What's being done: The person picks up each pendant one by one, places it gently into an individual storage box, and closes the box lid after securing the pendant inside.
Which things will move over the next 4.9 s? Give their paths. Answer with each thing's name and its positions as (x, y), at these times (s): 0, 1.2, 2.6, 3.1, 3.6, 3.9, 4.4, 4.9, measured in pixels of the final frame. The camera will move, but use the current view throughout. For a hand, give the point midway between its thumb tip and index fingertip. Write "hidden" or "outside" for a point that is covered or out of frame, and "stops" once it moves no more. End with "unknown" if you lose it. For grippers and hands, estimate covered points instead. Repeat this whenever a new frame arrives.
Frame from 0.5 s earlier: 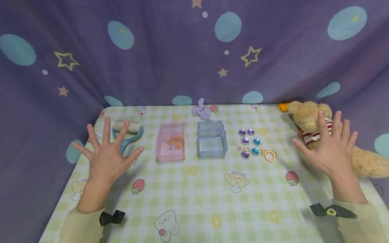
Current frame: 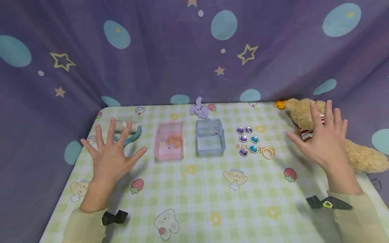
purple heart pendant: (249, 130) (249, 130) (250, 127) (240, 115) (206, 113) (190, 117) (173, 130) (165, 141)
left hand: (134, 135) (155, 139) (160, 144) stops
right hand: (296, 117) (250, 118) (244, 127) (233, 117) (201, 114) (184, 119) (166, 132) (162, 143)

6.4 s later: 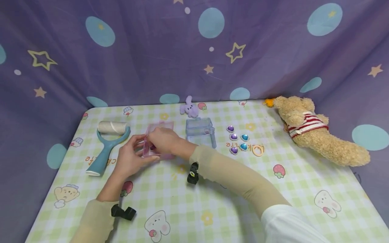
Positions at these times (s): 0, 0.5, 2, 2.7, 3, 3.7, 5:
purple heart pendant: (230, 128) (230, 128) (230, 128) (231, 127) (231, 127) (229, 120) (174, 120)
right hand: (150, 149) (147, 143) (222, 120) (223, 128) (224, 129) (221, 121) (167, 123)

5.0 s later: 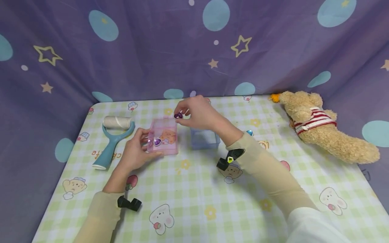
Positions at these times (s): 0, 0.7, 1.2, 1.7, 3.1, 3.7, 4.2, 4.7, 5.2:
purple heart pendant: (178, 115) (164, 134) (161, 141) (161, 144) (159, 149) stops
right hand: (171, 119) (157, 138) (156, 145) (155, 150) (156, 133) (205, 114) (225, 121) (233, 132) (232, 135)

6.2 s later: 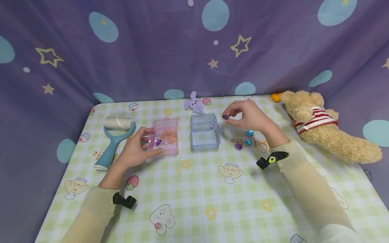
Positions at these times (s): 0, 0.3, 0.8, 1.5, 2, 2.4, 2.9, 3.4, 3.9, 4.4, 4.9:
purple heart pendant: (226, 117) (214, 110) (188, 114) (168, 133) (167, 139) (165, 142) hidden hidden hidden (167, 140) (167, 140)
right hand: (220, 119) (208, 113) (183, 117) (162, 137) (163, 142) (162, 143) (161, 141) (160, 141) (160, 141) (157, 135) (174, 125)

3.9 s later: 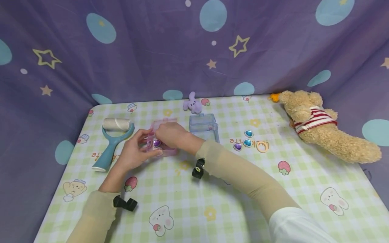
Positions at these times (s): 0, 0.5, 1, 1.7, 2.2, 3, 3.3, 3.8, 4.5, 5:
purple heart pendant: (238, 146) (238, 146) (238, 146) (238, 146) (238, 146) (237, 146) (238, 146) (237, 146) (231, 129) (214, 122)
right hand: (158, 141) (155, 136) (172, 126) (203, 125) (222, 135) (230, 148) (230, 149) (230, 149) (223, 132) (207, 125)

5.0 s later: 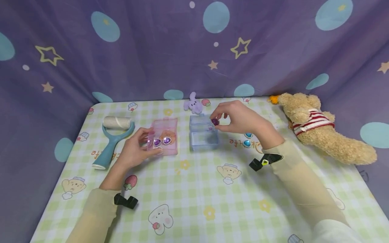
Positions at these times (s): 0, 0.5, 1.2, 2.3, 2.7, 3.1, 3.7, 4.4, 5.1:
purple heart pendant: (215, 122) (196, 123) (176, 129) (168, 138) (166, 142) (167, 144) (167, 145) (166, 145) (170, 146)
right hand: (208, 125) (190, 126) (168, 133) (162, 142) (162, 146) (165, 146) (166, 146) (166, 146) (161, 122)

